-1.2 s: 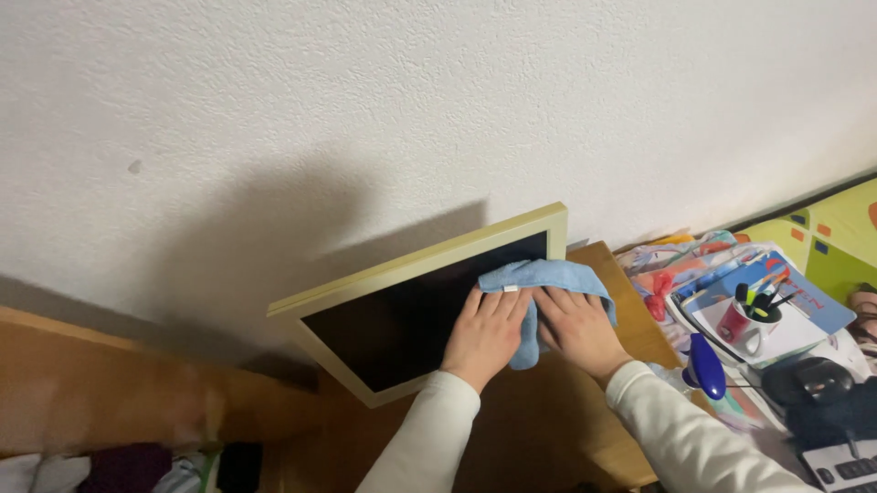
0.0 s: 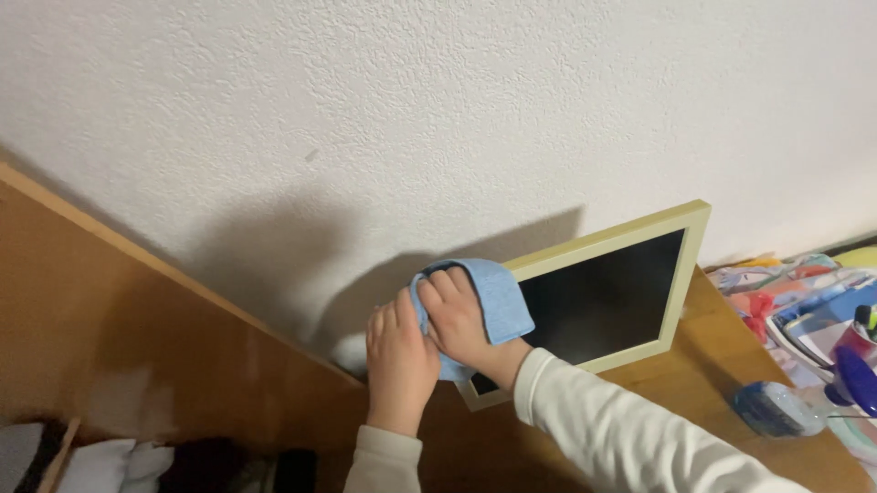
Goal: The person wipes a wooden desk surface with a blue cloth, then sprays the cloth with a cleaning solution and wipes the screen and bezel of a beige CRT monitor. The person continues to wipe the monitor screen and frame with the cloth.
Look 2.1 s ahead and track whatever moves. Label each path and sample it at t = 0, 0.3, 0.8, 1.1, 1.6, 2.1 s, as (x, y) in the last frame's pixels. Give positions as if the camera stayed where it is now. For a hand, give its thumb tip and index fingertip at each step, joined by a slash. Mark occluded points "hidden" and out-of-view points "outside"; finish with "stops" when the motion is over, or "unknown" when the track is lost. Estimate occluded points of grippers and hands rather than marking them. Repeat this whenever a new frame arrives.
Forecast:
blue cleaning cloth: (477, 304) (470, 313) (605, 265) (620, 275) (626, 316) (481, 377)
beige monitor: (569, 304) (564, 310) (559, 318) (564, 332) (557, 326) (583, 322)
left hand: (415, 338)/(410, 291) (419, 342)/(402, 296) (487, 328)/(438, 318) (483, 340)/(451, 332) (433, 347)/(429, 319) (427, 379)/(412, 353)
right hand: (416, 309)/(422, 300) (412, 321)/(425, 307) (605, 288)/(601, 254) (608, 304)/(612, 264) (624, 333)/(608, 280) (440, 413)/(448, 367)

